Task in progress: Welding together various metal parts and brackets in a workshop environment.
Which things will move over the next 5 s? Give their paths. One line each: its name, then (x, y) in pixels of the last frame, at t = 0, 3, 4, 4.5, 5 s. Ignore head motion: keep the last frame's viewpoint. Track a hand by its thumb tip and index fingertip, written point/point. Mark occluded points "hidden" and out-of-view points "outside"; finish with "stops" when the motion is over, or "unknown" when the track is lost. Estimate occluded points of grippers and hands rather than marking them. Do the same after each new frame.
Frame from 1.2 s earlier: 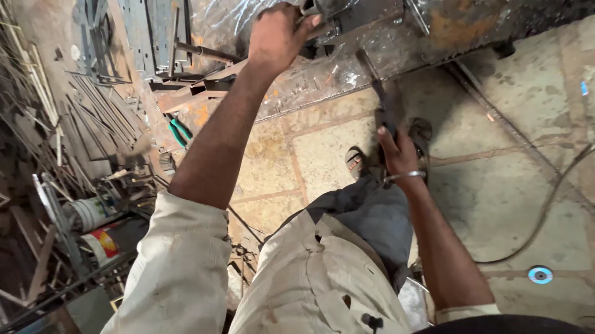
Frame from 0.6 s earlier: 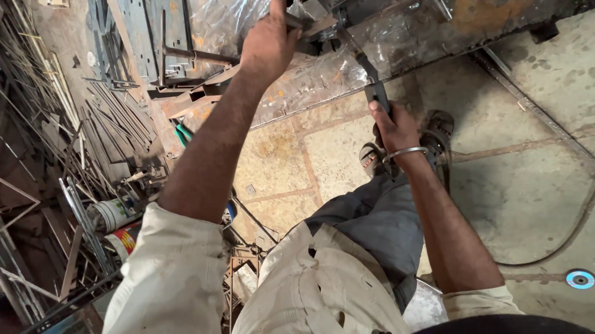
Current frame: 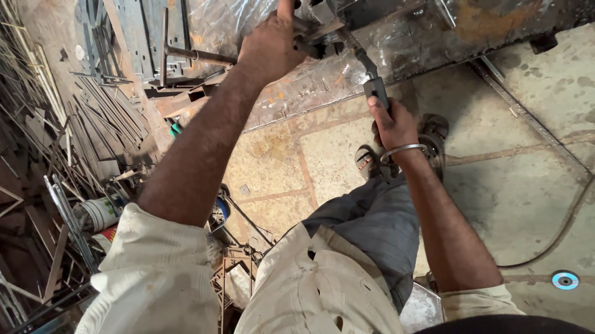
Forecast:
black MIG welding torch: (375, 88) outside outside stops
left hand: (304, 56)/outside (354, 169)/(350, 173) (364, 184)/(363, 191) (367, 187)/(366, 194) (369, 189)/(368, 196)
right hand: (371, 98)/(374, 112) outside outside outside outside

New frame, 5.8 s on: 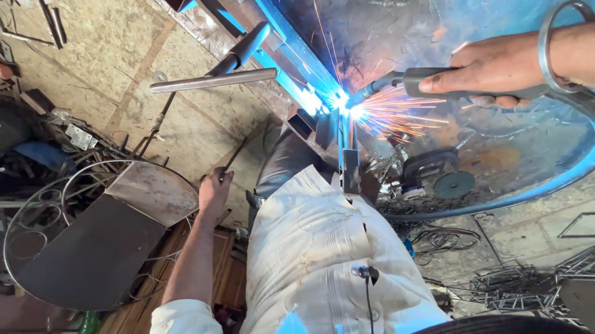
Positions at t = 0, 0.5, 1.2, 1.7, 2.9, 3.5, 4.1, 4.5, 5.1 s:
black MIG welding torch: (428, 82) (427, 84) (432, 96) (435, 99) (436, 129) (433, 149) (424, 163) (416, 165) (399, 168)
left hand: (232, 172)/(224, 169) (230, 172)/(224, 167) (227, 164)/(221, 160) (225, 163)/(218, 159) (221, 156)/(213, 149) (220, 156)/(211, 148) (219, 159)/(210, 150) (219, 160)/(208, 150) (213, 163)/(206, 152)
right hand: (426, 91)/(480, 98) (424, 93)/(475, 105) (432, 103)/(483, 123) (433, 108)/(462, 119) (437, 131)/(449, 156) (434, 151)/(442, 178) (427, 165)/(429, 192) (423, 176)/(421, 198) (403, 182)/(397, 201)

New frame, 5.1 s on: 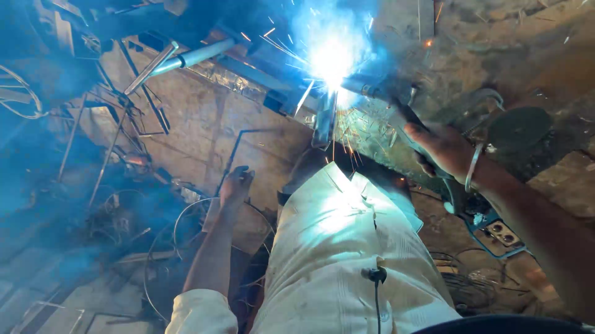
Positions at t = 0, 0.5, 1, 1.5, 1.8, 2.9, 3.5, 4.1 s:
black MIG welding torch: (403, 116) (405, 123) (403, 130) (397, 132) (395, 133) (383, 145) (377, 147) (373, 149)
left hand: (253, 174)/(247, 168) (250, 177)/(243, 170) (249, 178)/(240, 170) (249, 181)/(241, 174) (251, 185)/(242, 178) (218, 172)/(210, 163) (207, 169)/(198, 159) (203, 167)/(194, 156)
right hand: (411, 128)/(418, 154) (408, 138)/(414, 155) (404, 143)/(406, 160) (399, 148)/(397, 156) (397, 150)/(398, 155) (380, 158)/(381, 164) (373, 162)/(374, 162) (369, 163)/(369, 166)

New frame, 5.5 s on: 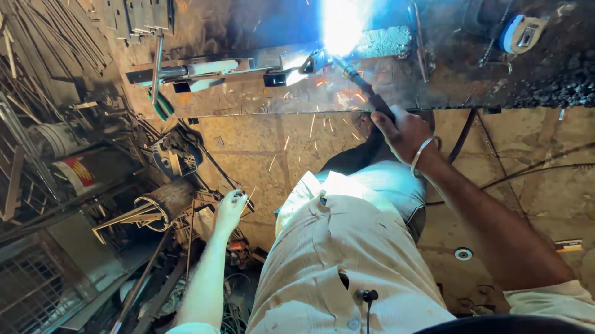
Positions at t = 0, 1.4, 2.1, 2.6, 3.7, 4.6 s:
black MIG welding torch: (377, 103) (355, 136) (326, 134) (313, 127) (309, 124) (313, 129)
left hand: (245, 195)/(238, 190) (321, 121)/(313, 103) (308, 115)/(307, 104) (293, 111)/(307, 101) (291, 111)/(307, 106) (291, 118)/(308, 112)
right hand: (375, 114)/(388, 118) (353, 154)/(366, 141) (318, 145)/(338, 134) (304, 139)/(327, 135) (295, 136)/(325, 130) (300, 142)/(326, 141)

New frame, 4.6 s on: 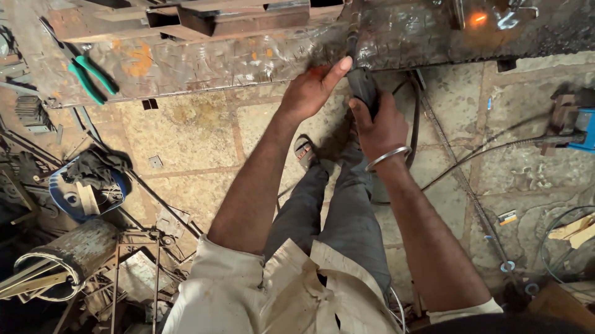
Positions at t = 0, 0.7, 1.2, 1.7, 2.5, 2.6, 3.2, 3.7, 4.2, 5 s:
black MIG welding torch: (362, 84) (363, 77) (365, 75) (368, 77) (370, 77) (370, 77) (371, 79) (373, 80) (373, 80) (385, 90)
left hand: (347, 63)/(341, 72) (349, 53)/(340, 75) (352, 53)/(343, 69) (354, 54)/(345, 69) (355, 58)/(336, 84) (355, 58)/(336, 84) (357, 59)/(335, 85) (358, 60)/(337, 79) (360, 60)/(338, 75) (371, 73)/(331, 71)
right hand: (348, 101)/(374, 102) (351, 91)/(376, 88) (356, 91)/(378, 86) (360, 91)/(379, 90) (361, 93)/(381, 89) (362, 93)/(381, 88) (363, 93)/(383, 92) (364, 94)/(385, 91) (365, 93)/(385, 89) (379, 106)/(393, 97)

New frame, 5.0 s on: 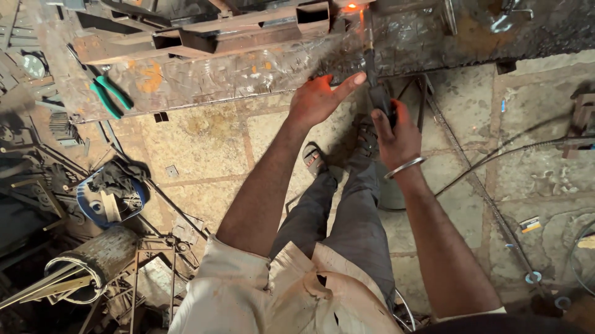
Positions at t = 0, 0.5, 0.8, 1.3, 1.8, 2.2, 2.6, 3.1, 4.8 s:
black MIG welding torch: (378, 96) (466, 153) outside (528, 103) (434, 21) outside outside outside outside
left hand: (361, 80)/(327, 79) (302, 152)/(290, 133) (241, 201)/(231, 197) (218, 192)/(215, 188) (61, 113)/(71, 109) (9, 39)/(16, 30) (3, 48)/(11, 42) (34, 78)/(31, 68) unknown
right hand: (372, 111)/(388, 102) (463, 164)/(464, 156) outside (534, 119)/(514, 96) (477, 37)/(430, 55) outside outside outside (198, 167)/(220, 156)

